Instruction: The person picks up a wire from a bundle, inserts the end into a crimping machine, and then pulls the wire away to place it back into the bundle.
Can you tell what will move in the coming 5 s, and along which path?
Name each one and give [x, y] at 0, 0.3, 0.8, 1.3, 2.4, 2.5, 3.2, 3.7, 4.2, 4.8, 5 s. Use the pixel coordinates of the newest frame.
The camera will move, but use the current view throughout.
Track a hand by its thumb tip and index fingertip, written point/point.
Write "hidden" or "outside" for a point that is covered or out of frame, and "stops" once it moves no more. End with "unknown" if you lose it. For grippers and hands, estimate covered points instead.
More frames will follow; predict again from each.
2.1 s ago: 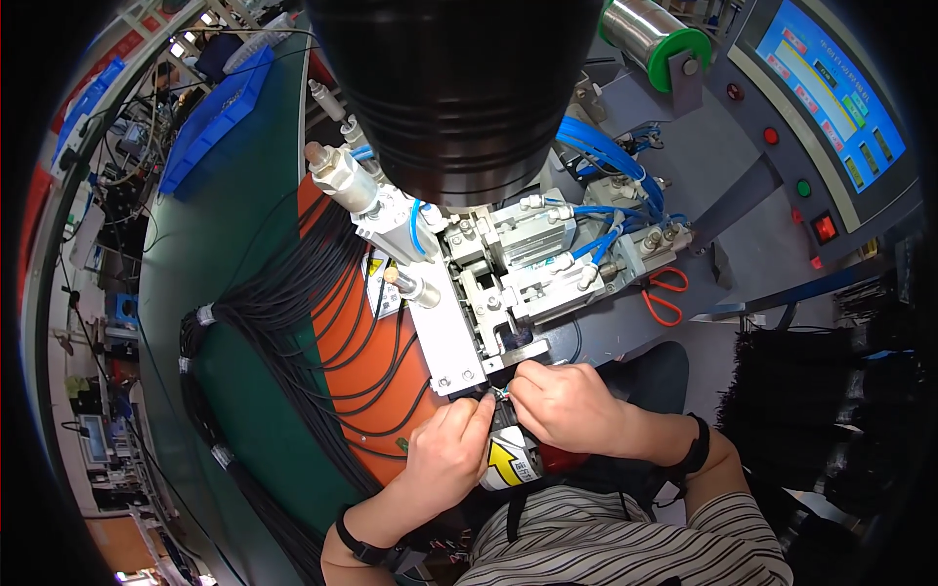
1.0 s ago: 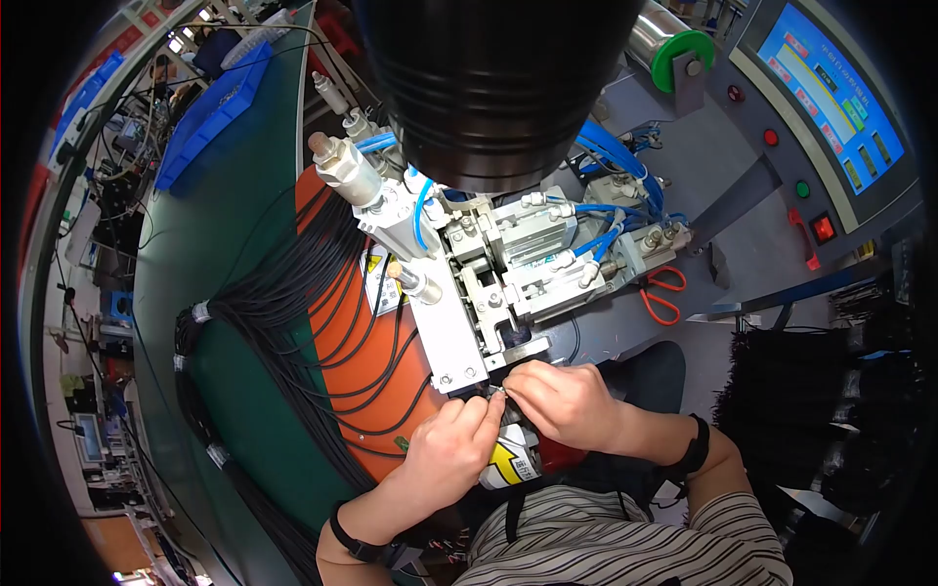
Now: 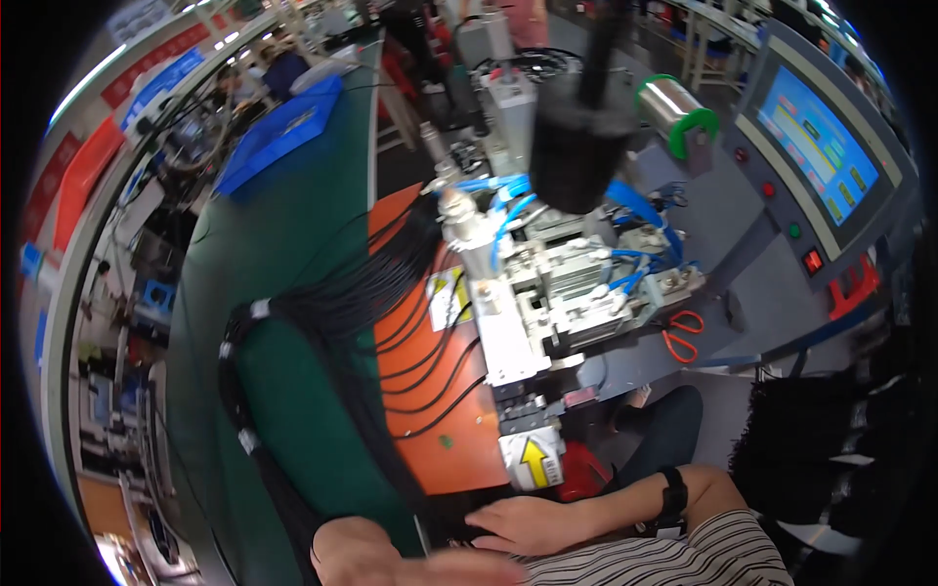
bundle of black cables: [352, 388] [366, 407] [360, 395] [366, 368] [368, 362] [364, 363] [373, 370] [376, 373] [374, 373] [360, 377] [360, 378]
right hand: [478, 545]/[473, 513] [416, 533]/[427, 506] [496, 490]/[490, 504] [550, 400]/[530, 395] [546, 401]/[528, 393] [546, 406]/[527, 399] [545, 407]/[533, 405] [548, 415]/[538, 411] stops

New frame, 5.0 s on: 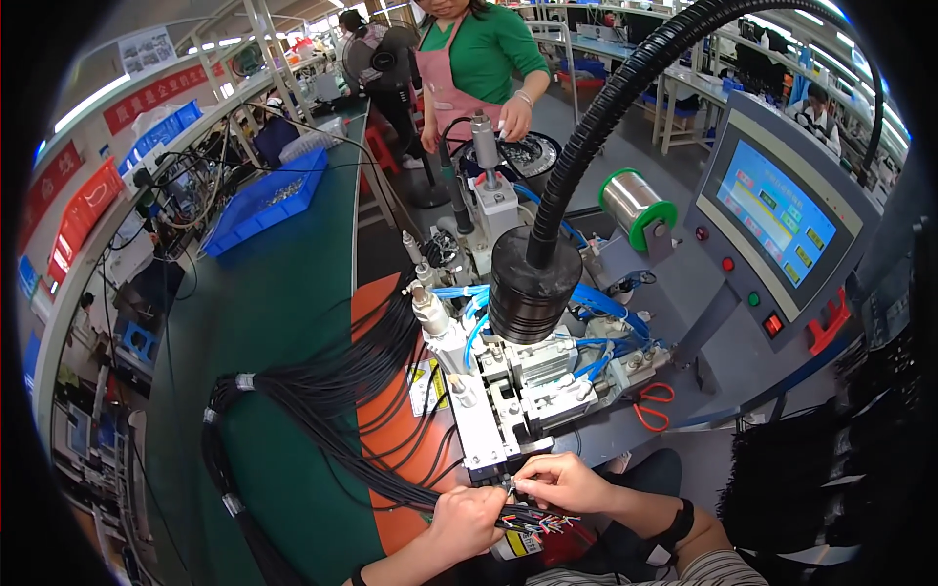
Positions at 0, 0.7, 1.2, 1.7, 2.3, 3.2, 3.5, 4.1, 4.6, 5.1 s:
black cable with colored wire ends: [507, 489] [504, 483] [505, 490] [506, 478] [508, 478] [508, 475] [480, 482] [441, 476] stops
left hand: [505, 514]/[502, 502] [506, 500]/[497, 496] [507, 503]/[496, 503] [496, 511]/[501, 483] [486, 524]/[511, 480] [492, 505]/[509, 476] [462, 506]/[469, 487] [494, 506]/[495, 487] [497, 508]/[501, 486] [503, 510]/[503, 489]
right hand: [518, 486]/[512, 484] [517, 481]/[518, 476] [519, 489]/[511, 489] [522, 481]/[525, 477] [520, 483]/[526, 478] [525, 471]/[528, 465] [523, 476]/[526, 472] [511, 483]/[502, 470] [526, 474]/[517, 463] [517, 490]/[507, 470]

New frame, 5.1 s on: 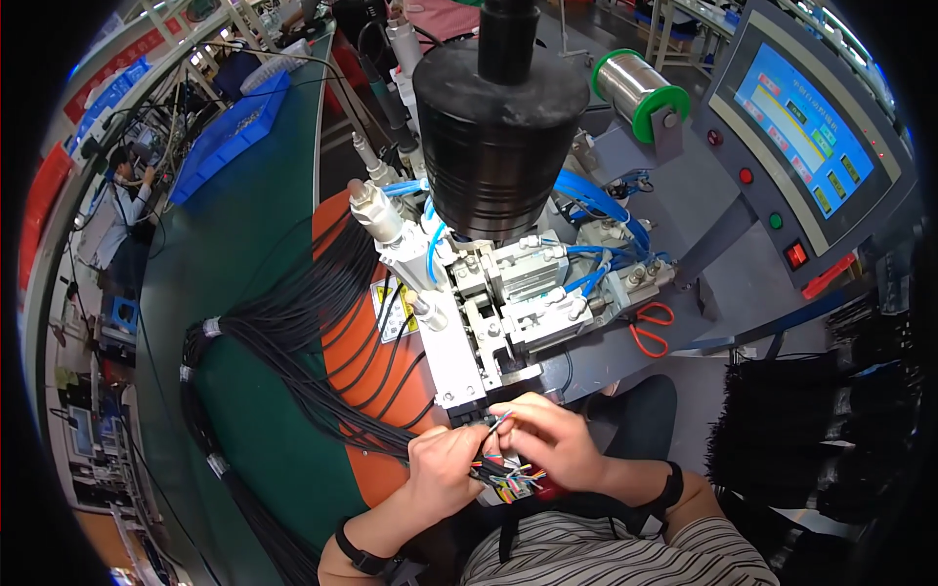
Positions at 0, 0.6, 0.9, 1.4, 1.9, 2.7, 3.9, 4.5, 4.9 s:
black cable with colored wire ends: [492, 426] [496, 429] [497, 431] [500, 440] [499, 429] [492, 416] [483, 417] [419, 414] [419, 414]
black cable with colored wire ends: hidden hidden hidden hidden hidden hidden hidden [479, 456] [485, 426]
left hand: [489, 454]/[487, 432] [497, 454]/[493, 438] [499, 453]/[492, 443] [493, 479]/[492, 461] [492, 462]/[490, 445] [483, 456]/[489, 428] [467, 452]/[483, 419] [473, 463]/[477, 448] [476, 447]/[476, 429]
right hand: [504, 433]/[491, 409] [517, 424]/[495, 420] [516, 425]/[499, 421] [512, 433]/[505, 428] [518, 423]/[504, 420] [511, 419]/[521, 417] [507, 413]/[511, 407] [506, 454]/[491, 432] [507, 436]/[491, 420]

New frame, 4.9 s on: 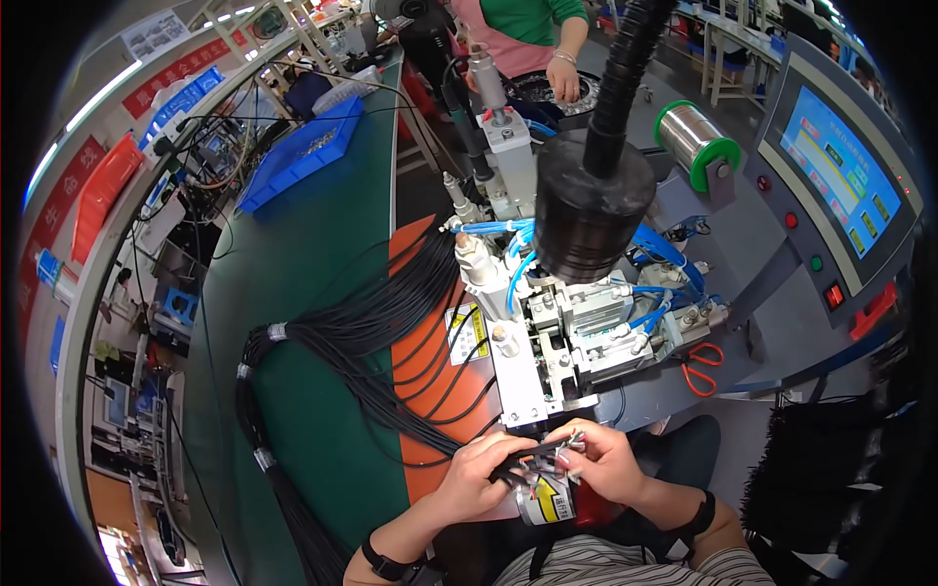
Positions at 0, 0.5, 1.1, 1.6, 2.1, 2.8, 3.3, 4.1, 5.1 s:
black cable with colored wire ends: [539, 448] [539, 443] [528, 458] [541, 454] [543, 457] [545, 440] [547, 440] [476, 431] [476, 431]
left hand: [528, 467]/[531, 450] [539, 460]/[535, 446] [542, 470]/[537, 458] [539, 478]/[538, 459] [529, 490]/[536, 466] [528, 478]/[544, 440] [534, 474]/[552, 441] [512, 468]/[513, 452] [532, 486]/[540, 466]
right hand: [558, 459]/[545, 443] [550, 442]/[540, 428] [547, 465]/[538, 441] [560, 452]/[542, 445] [558, 457]/[544, 452] [561, 448]/[573, 445] [563, 448]/[571, 443] [553, 467]/[546, 456] [549, 456]/[541, 444]

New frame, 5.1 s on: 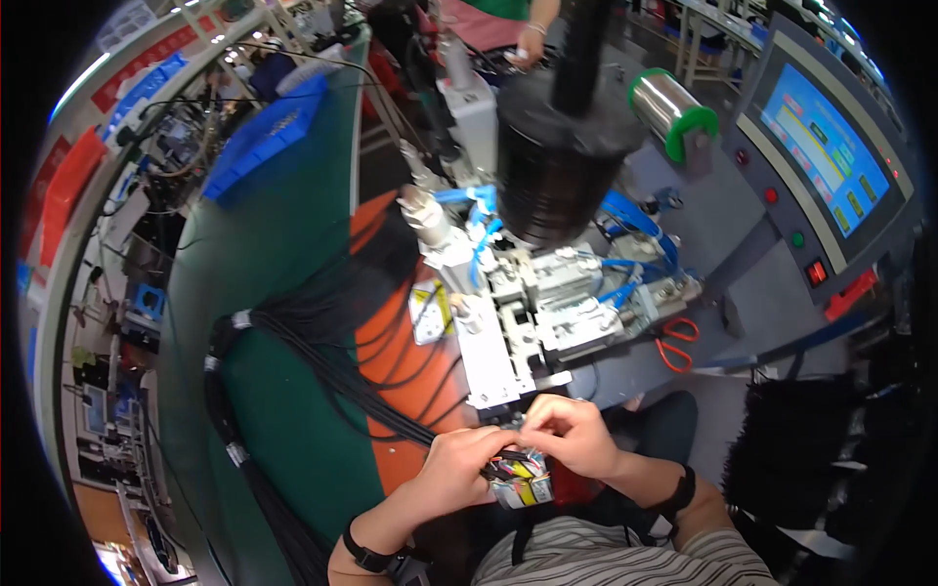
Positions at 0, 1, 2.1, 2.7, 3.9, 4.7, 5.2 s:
black cable with colored wire ends: [514, 438] [519, 425] [519, 421] [447, 418] stops
black cable with colored wire ends: hidden hidden hidden [502, 462] [524, 433] [526, 436] [517, 420]
left hand: [508, 470]/[515, 450] [502, 462]/[518, 425] [507, 458]/[522, 423] [483, 449]/[482, 431] [516, 450]/[517, 437] [519, 455]/[516, 441] [500, 468]/[513, 422]
right hand: [523, 439]/[514, 427] [538, 429]/[548, 426] [536, 428]/[546, 425] [531, 456]/[519, 437] [526, 442]/[512, 415] [537, 434]/[541, 433] [538, 429]/[543, 424]

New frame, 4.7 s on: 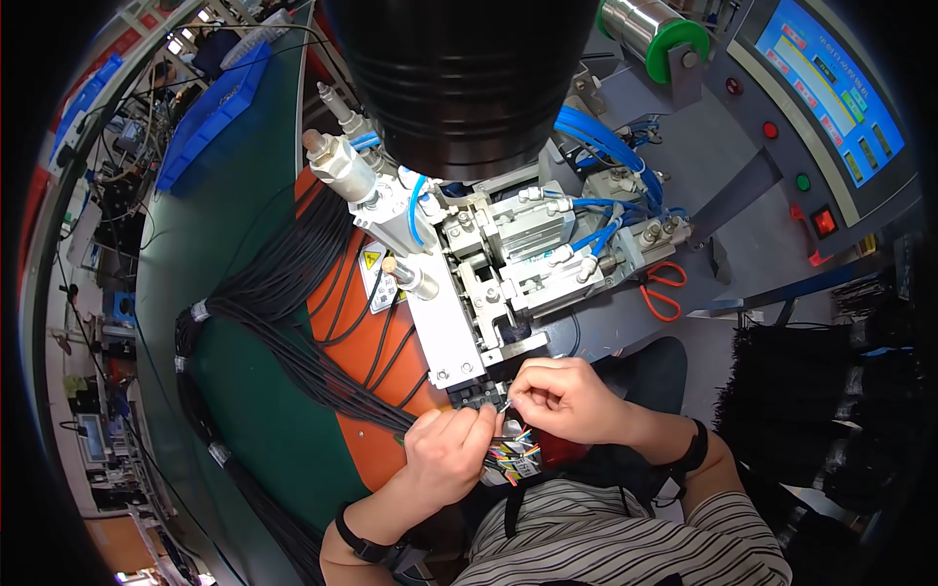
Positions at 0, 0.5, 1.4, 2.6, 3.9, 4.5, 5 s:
black cable with colored wire ends: [500, 409] [488, 390] [491, 391] [416, 395] stops
left hand: [496, 425]/[491, 411] [477, 440]/[485, 390] [478, 447]/[499, 394] [449, 421]/[445, 399] [495, 426]/[487, 414] [499, 420]/[493, 416] [486, 439]/[488, 422]
right hand: [514, 401]/[518, 399] [515, 395]/[519, 389] [514, 395]/[514, 387] [516, 406]/[514, 396] [507, 410]/[496, 390] stops

